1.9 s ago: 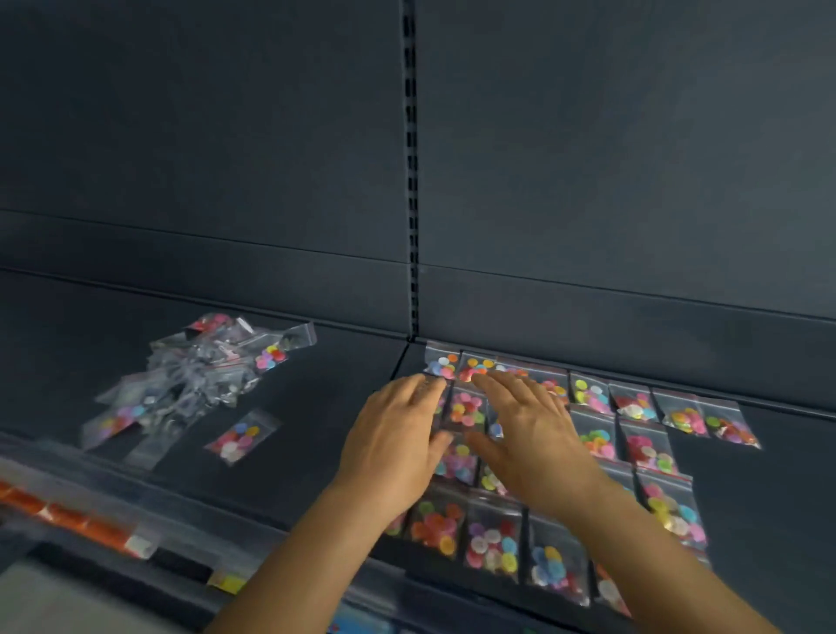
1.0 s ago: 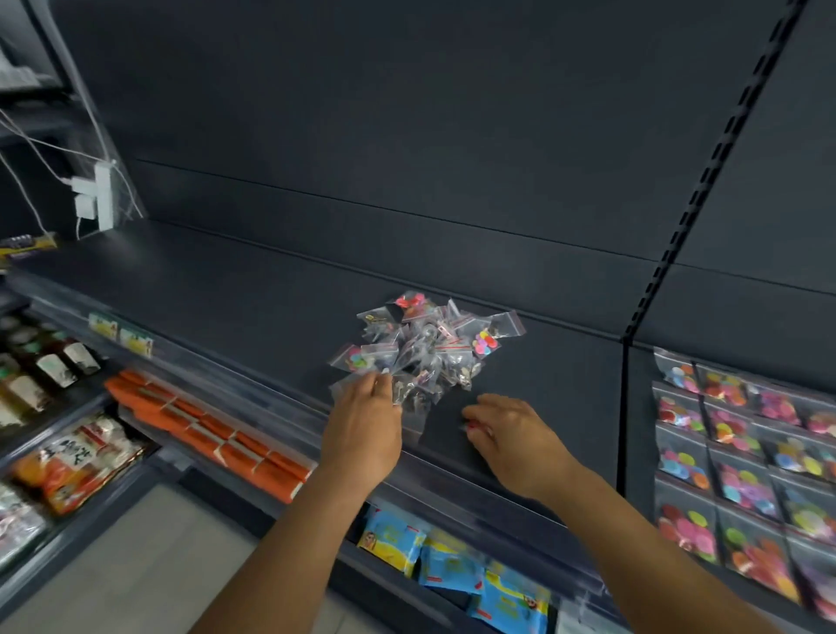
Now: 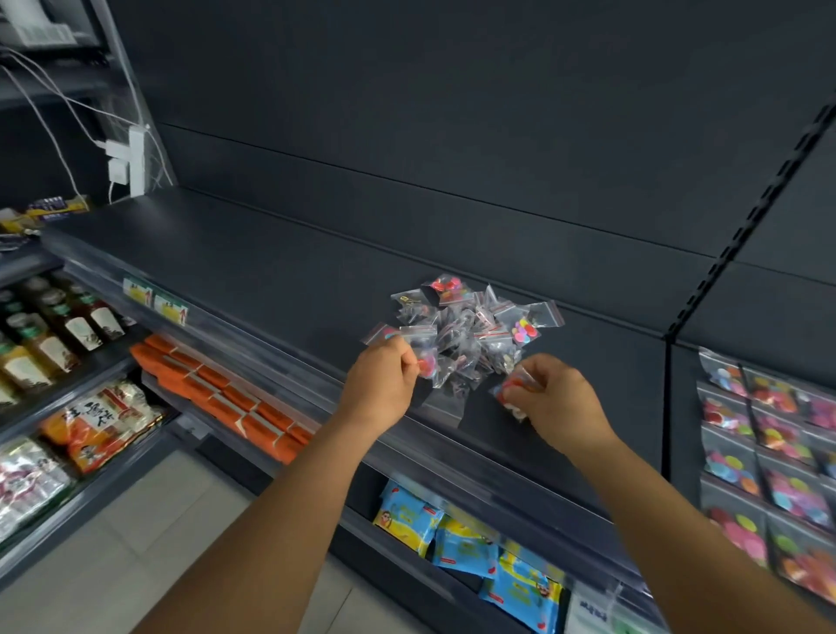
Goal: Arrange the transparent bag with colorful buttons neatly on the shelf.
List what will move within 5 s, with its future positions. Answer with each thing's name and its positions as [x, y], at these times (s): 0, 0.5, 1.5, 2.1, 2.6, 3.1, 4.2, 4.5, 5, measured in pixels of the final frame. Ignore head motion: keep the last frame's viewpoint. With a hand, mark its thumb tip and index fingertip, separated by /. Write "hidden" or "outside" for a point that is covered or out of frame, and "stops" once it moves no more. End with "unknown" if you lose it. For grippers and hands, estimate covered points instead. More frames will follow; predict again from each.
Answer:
clear bag of colorful buttons: [423, 363] [594, 400] outside outside outside outside outside stops
clear bag of colorful buttons: [516, 391] [648, 411] outside outside outside outside outside stops
left hand: [410, 360]/[411, 367] [584, 388]/[609, 376] outside outside outside outside outside outside [659, 404]/[647, 344]
right hand: [500, 388]/[511, 389] [614, 395]/[616, 393] outside outside outside outside outside outside [677, 405]/[677, 359]

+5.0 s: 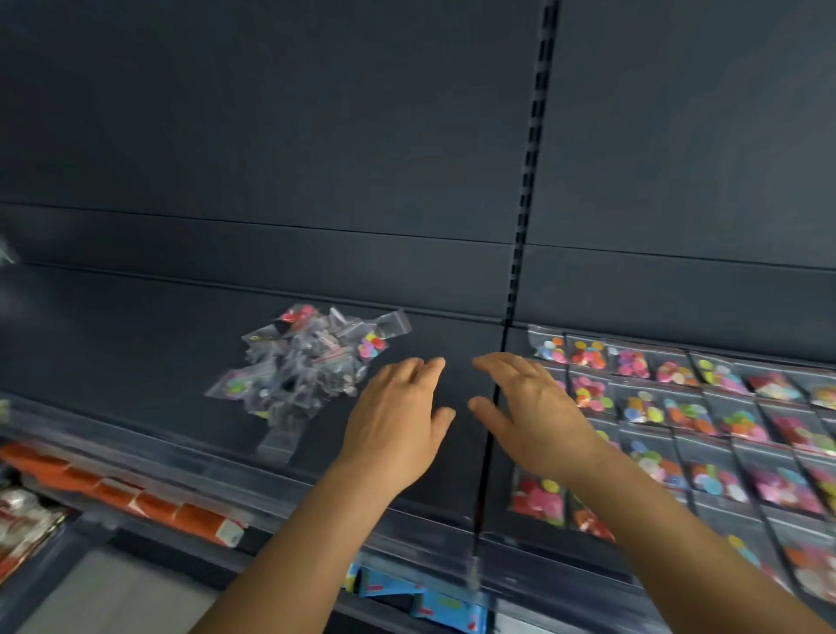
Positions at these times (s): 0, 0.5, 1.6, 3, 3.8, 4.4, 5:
clear bag of colorful buttons: hidden hidden [339, 320] outside outside outside outside
clear bag of colorful buttons: [372, 345] [372, 345] [378, 299] outside outside hidden hidden
left hand: [454, 395]/[441, 339] [328, 354]/[320, 320] [328, 295]/[334, 299] outside outside outside [529, 438]/[513, 376]
right hand: [466, 393]/[471, 347] [363, 367]/[364, 331] [383, 291]/[380, 303] outside outside outside [546, 445]/[542, 388]

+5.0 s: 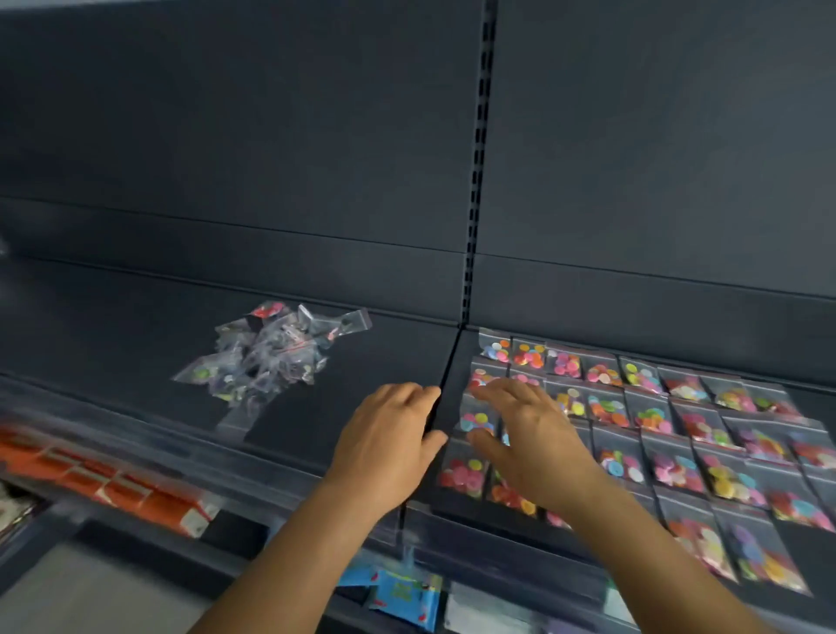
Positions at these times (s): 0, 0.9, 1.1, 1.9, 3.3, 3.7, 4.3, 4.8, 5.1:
clear bag of colorful buttons: [200, 373] [200, 373] [200, 373] [207, 368] [376, 358] [552, 392] [653, 405] [745, 419] outside
clear bag of red and pink buttons: [269, 310] [269, 310] [269, 310] [262, 319] [423, 336] [591, 382] [689, 436] [788, 417] outside
left hand: [450, 417]/[442, 364] [187, 368]/[185, 339] [191, 365]/[184, 347] [199, 359]/[195, 362] [380, 339]/[383, 354] [573, 359]/[573, 369] [687, 383]/[690, 372] [789, 388]/[779, 385] outside
right hand: [465, 423]/[468, 376] [233, 360]/[239, 328] [231, 339]/[231, 317] [261, 319]/[267, 315] [406, 354]/[407, 346] [574, 396]/[589, 404] [690, 418]/[685, 421] [784, 390]/[767, 411] outside

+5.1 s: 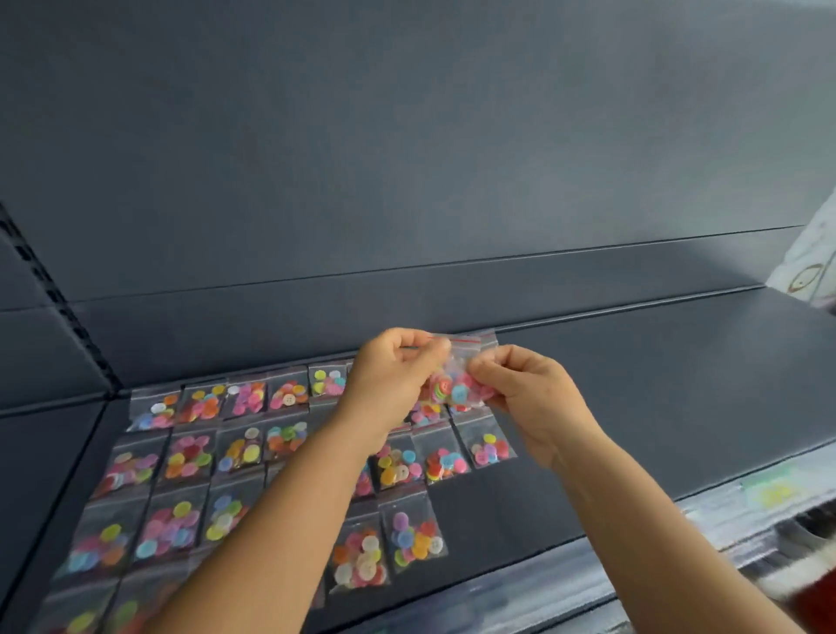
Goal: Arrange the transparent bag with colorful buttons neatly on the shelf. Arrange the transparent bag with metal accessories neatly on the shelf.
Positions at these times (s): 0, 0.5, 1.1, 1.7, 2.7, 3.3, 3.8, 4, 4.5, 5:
clear bag of colorful buttons: [445, 379] [484, 447] [491, 517] [488, 516] hidden hidden hidden hidden hidden hidden
clear bag of red and pink buttons: [477, 374] [526, 437] [520, 502] [520, 499] hidden hidden hidden hidden hidden hidden
left hand: [446, 341]/[438, 342] [477, 442]/[456, 425] [489, 499]/[478, 460] [497, 514]/[475, 465] outside outside outside outside outside outside
right hand: [466, 368]/[472, 375] [517, 427]/[516, 420] [506, 503]/[487, 478] [499, 509]/[486, 481] outside outside outside outside outside outside

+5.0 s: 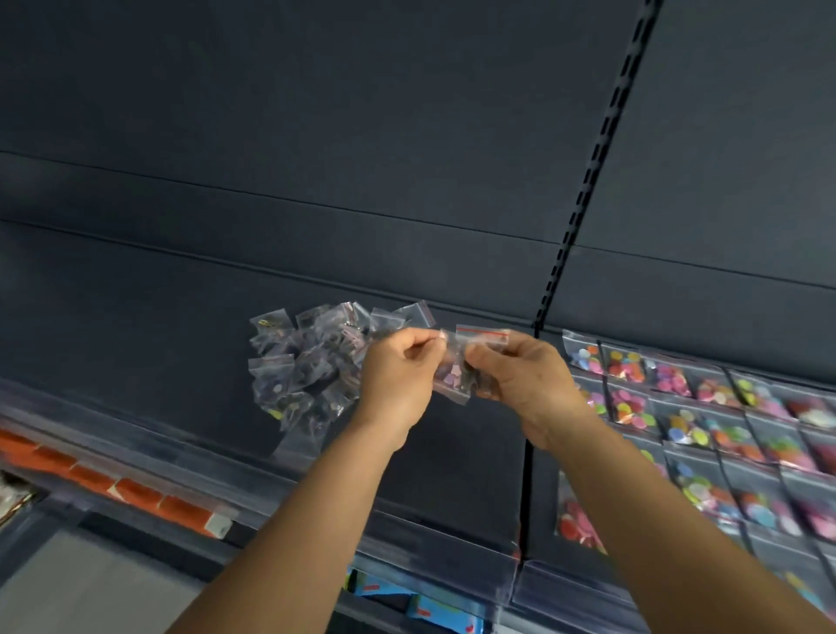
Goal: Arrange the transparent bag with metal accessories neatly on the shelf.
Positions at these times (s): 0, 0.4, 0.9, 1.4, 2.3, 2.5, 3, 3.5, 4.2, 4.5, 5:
clear bag of metal accessories: [451, 374] [633, 346] outside outside outside outside outside outside outside stops
clear bag of metal accessories: [482, 356] [681, 352] outside outside outside outside outside outside outside stops
left hand: [439, 338]/[448, 337] [647, 363]/[633, 360] outside outside outside outside outside outside outside outside [757, 555]/[705, 453]
right hand: [464, 344]/[460, 347] [662, 349]/[651, 346] outside outside outside outside outside outside outside outside [756, 556]/[730, 448]

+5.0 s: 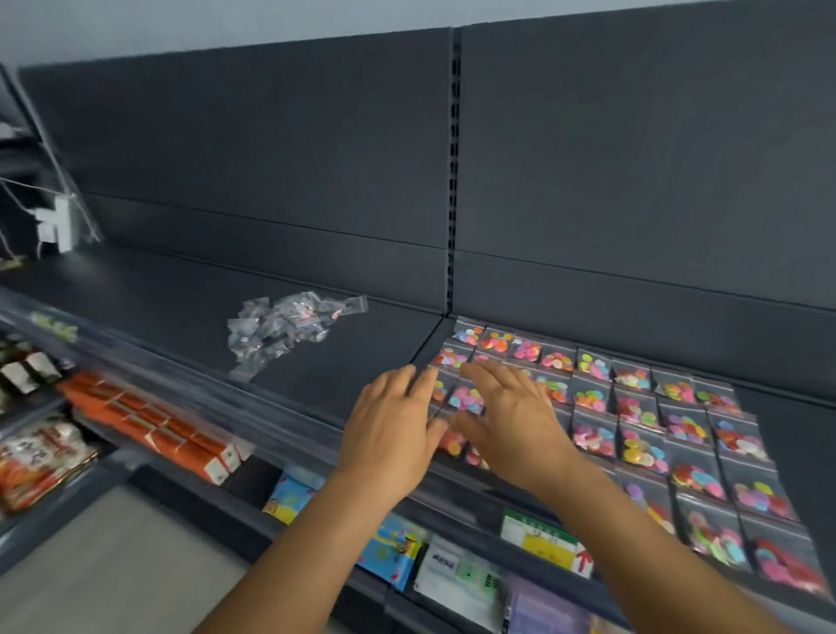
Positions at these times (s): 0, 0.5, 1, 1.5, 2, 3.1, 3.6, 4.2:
clear bag of metal accessories: [244, 370] [244, 370] [270, 375] [294, 380] [293, 379] [541, 362] outside outside
clear bag of metal accessories: hidden hidden [267, 342] [305, 353] [313, 349] [557, 354] outside outside
left hand: [447, 404]/[433, 348] [300, 386]/[284, 343] [254, 362]/[250, 348] [284, 361]/[294, 359] [299, 364]/[292, 357] [534, 354]/[535, 351] outside outside
right hand: [450, 407]/[461, 352] [318, 382]/[331, 338] [278, 348]/[274, 323] [311, 341]/[317, 345] [325, 344]/[325, 347] [556, 355]/[556, 363] outside outside

